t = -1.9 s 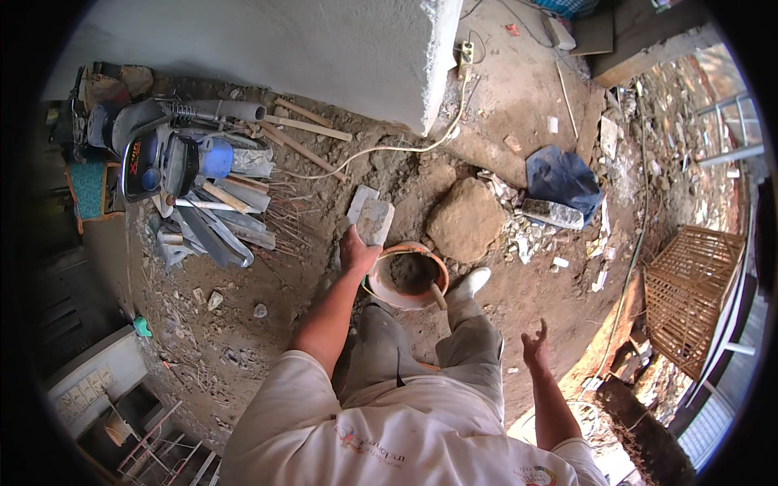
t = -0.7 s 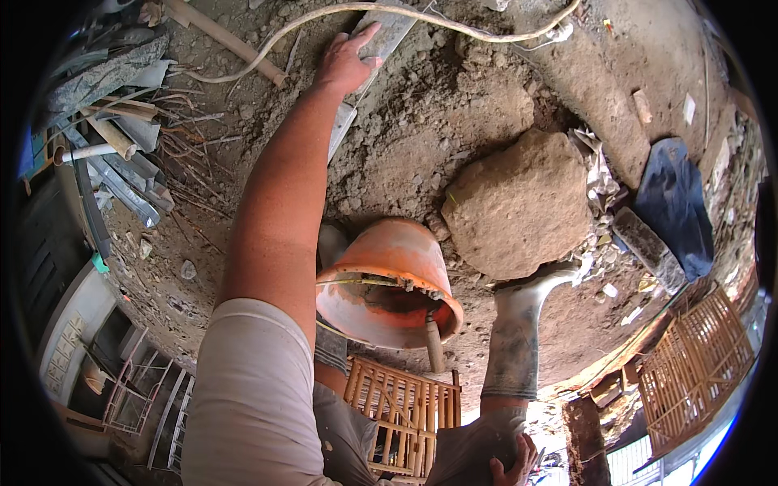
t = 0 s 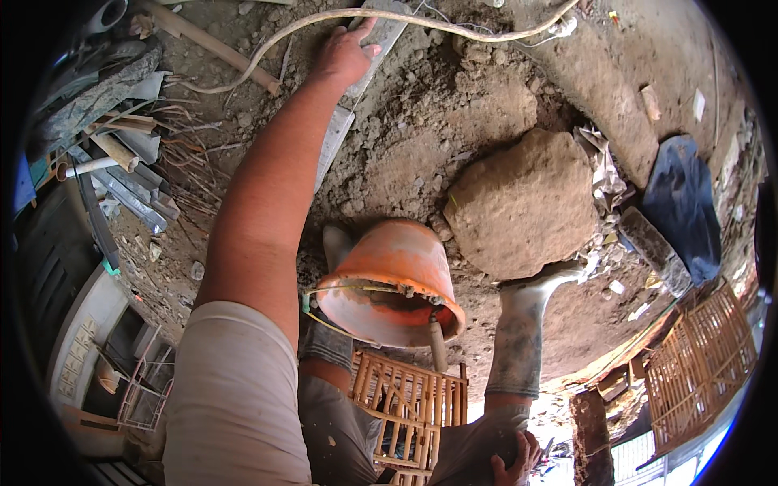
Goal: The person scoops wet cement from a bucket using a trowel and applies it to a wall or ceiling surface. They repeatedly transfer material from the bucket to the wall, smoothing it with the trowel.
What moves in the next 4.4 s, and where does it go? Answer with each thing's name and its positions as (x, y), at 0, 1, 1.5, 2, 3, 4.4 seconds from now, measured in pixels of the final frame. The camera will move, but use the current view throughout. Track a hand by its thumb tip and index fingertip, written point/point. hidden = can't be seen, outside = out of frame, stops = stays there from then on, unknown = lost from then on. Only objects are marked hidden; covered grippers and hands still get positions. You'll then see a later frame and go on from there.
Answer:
orange plastic bucket: (390, 286) (390, 286) (396, 291) (416, 294) (417, 290) (408, 273)
steel trowel with wooden handle: (435, 328) (435, 328) (436, 315) (440, 276) (460, 254) (366, 78)
left hand: (377, 45)/(371, 17) (307, 266)/(271, 248) (336, 297)/(331, 296) (362, 283)/(363, 283) (350, 297)/(358, 297) (336, 291)/(349, 290)
right hand: (495, 457)/(522, 432) (464, 367)/(480, 347) (429, 344)/(449, 321) (450, 331)/(458, 303) (499, 285)/(500, 272) (424, 150)/(421, 118)

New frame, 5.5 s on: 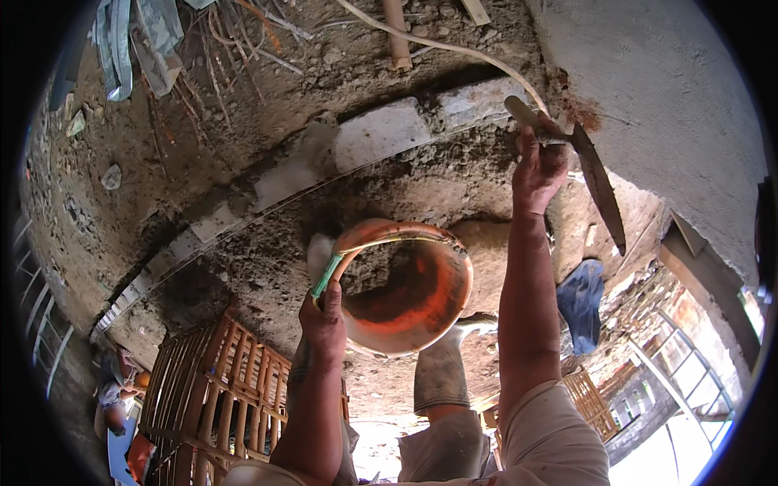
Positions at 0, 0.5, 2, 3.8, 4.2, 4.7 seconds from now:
steel trowel with wooden handle: (587, 168) (591, 134) (453, 152) (443, 306) (572, 209) (583, 125)
left hand: (332, 284)/(330, 290) (336, 285)/(333, 290) (345, 281)/(339, 289) (343, 271)/(336, 267) (344, 271)/(331, 258) (344, 270)/(337, 268)
right hand: (527, 128)/(538, 119) (517, 103)/(529, 91) (470, 195)/(475, 188) (471, 346)/(465, 324) (564, 277)/(573, 253) (569, 182)/(575, 170)

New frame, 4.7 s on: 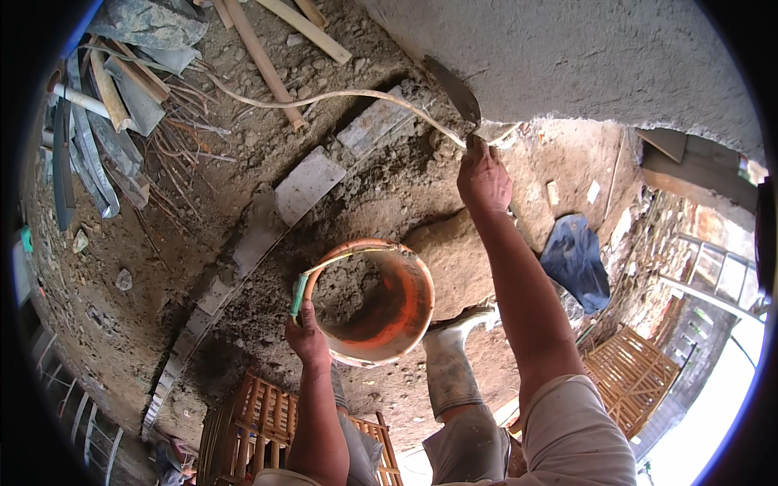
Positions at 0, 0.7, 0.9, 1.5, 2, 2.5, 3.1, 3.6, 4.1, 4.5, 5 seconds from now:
steel trowel with wooden handle: (459, 97) (395, 279) (380, 301) (361, 316) (396, 319) (465, 113) (447, 214) (397, 274) (354, 313) (389, 314) (457, 107)
right hand: (471, 154)/(475, 141) (421, 315)/(420, 305) (412, 325)/(408, 319) (394, 334)/(390, 326) (444, 350)/(433, 330) (479, 166)/(481, 150) (464, 279)/(471, 263) (428, 320)/(427, 307) (383, 337)/(380, 332) (438, 346)/(428, 327) (473, 164)/(476, 147)

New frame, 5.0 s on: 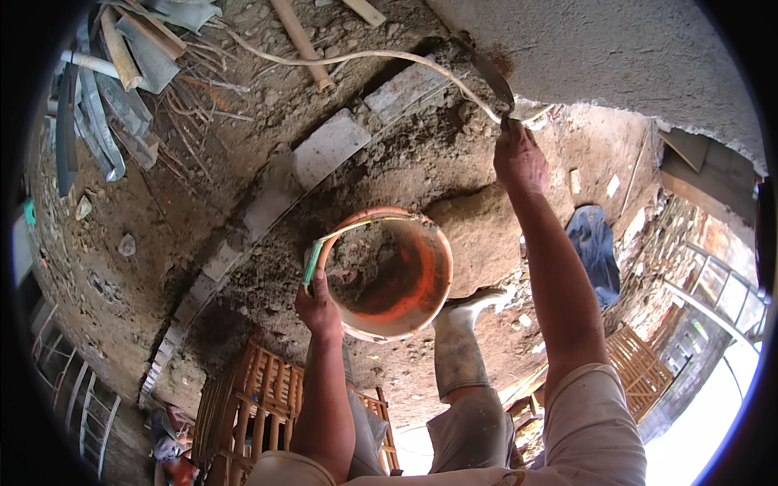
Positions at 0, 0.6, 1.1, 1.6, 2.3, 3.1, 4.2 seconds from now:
steel trowel with wooden handle: (492, 83) (432, 186) (423, 89) (447, 165) (370, 271) (410, 243) (442, 105)
right hand: (504, 141)/(508, 125) (452, 244)/(452, 236) (413, 122)/(418, 125) (458, 236)/(460, 222) (397, 299)/(391, 290) (454, 294)/(450, 270) (457, 152)/(455, 156)

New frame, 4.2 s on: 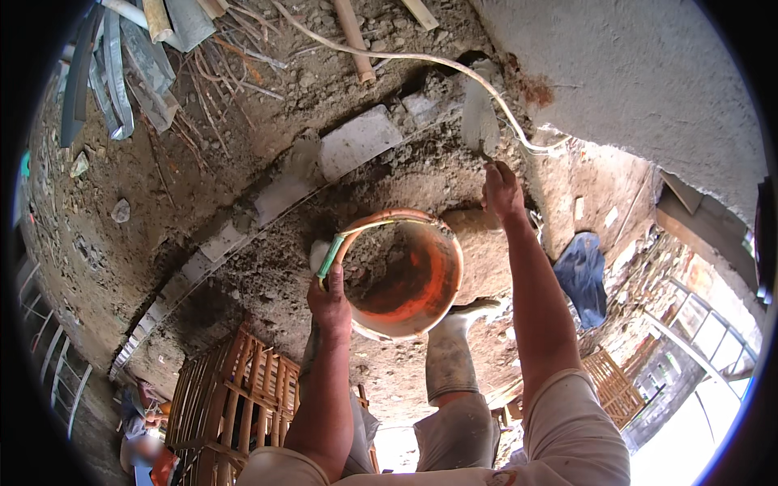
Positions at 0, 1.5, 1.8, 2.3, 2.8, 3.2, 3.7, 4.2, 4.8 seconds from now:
steel trowel with wooden handle: (480, 119) (456, 150) (472, 268) (402, 285) (393, 296) (473, 202) (468, 135) (474, 109) (435, 130)
left hand: (336, 264)/(335, 266) (337, 265)/(333, 264) (341, 263)/(338, 264) (354, 271)/(352, 271) (344, 271)/(342, 269) (337, 272)/(335, 269) (336, 274)/(334, 272) (338, 272)/(335, 269) (339, 269)/(334, 265)
right hand: (488, 166)/(483, 170) (471, 211)/(475, 201) (500, 321)/(504, 300) (434, 306)/(434, 299) (433, 325)/(424, 305) (503, 253)/(499, 235) (482, 191)/(484, 176) (483, 148)/(487, 142) (456, 171)/(458, 168)

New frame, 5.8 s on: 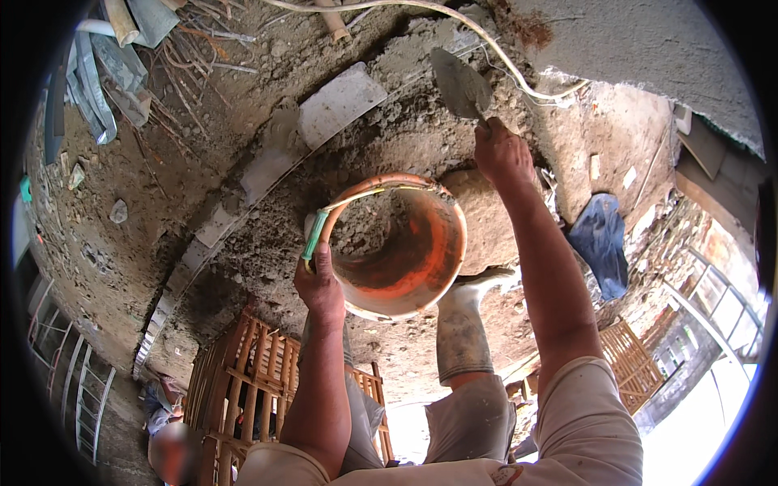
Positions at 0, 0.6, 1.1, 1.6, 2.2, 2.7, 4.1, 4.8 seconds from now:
steel trowel with wooden handle: (462, 89) (436, 78) (443, 66) (424, 97) (462, 82) (472, 92) (435, 88) (442, 85)
right hand: (481, 129)/(487, 127) (466, 128)/(471, 123) (471, 104)/(476, 102) (453, 140)/(460, 137) (484, 129)/(488, 124) (493, 140)/(500, 132) (460, 138)/(468, 130) (457, 132)/(465, 131)

